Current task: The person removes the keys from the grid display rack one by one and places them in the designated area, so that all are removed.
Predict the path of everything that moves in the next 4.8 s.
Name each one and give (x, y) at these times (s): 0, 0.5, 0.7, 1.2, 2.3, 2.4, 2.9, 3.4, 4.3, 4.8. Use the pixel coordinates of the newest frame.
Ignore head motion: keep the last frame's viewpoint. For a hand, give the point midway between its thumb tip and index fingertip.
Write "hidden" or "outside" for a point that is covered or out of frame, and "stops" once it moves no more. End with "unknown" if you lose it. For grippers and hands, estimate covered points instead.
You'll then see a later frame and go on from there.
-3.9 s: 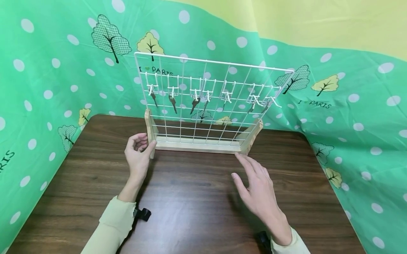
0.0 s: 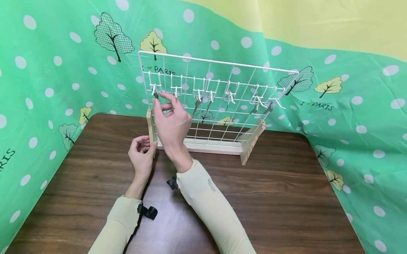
silver metal key: (156, 96) (155, 95) hidden hidden (153, 101) (153, 102) (152, 104) (151, 106) (152, 106) (153, 110)

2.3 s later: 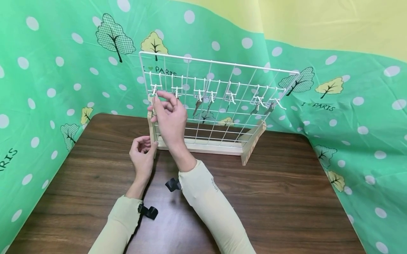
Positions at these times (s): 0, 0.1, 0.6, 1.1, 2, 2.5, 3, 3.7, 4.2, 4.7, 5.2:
silver metal key: (154, 101) (154, 102) (152, 104) (152, 106) (153, 106) (154, 111) (163, 130) (171, 148) (174, 156) (170, 164) (166, 170)
right hand: (159, 94) (158, 93) (157, 95) (158, 98) (161, 99) (164, 104) (172, 123) (180, 143) (182, 151) (178, 159) (174, 164)

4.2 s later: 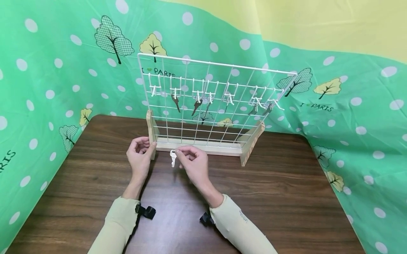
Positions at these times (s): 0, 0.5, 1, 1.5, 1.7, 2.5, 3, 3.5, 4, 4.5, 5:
silver metal key: (173, 157) (169, 165) (165, 171) (165, 172) (164, 173) stops
right hand: (181, 152) (177, 160) (173, 165) (173, 168) (172, 169) (174, 169) (175, 170) (175, 167) (174, 166) (172, 169) (170, 170)

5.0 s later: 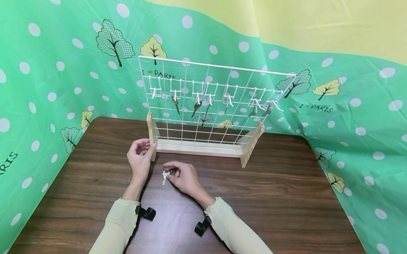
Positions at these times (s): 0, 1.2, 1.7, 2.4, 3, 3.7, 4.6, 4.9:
right hand: (170, 172) (171, 169) (173, 164) (175, 158) (180, 150) (185, 136) (183, 110) (181, 105)

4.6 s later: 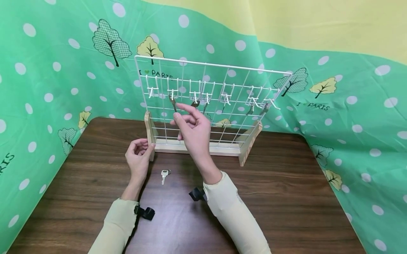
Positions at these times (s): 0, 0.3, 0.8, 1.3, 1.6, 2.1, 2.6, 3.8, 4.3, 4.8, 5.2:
silver metal key: (174, 103) (174, 103) (171, 102) (168, 104) (167, 106) (166, 108) (169, 114) (176, 137) (178, 149) (176, 158) (176, 162)
right hand: (181, 109) (178, 104) (175, 100) (174, 100) (175, 103) (174, 105) (177, 111) (185, 136) (187, 147) (185, 156) (184, 162)

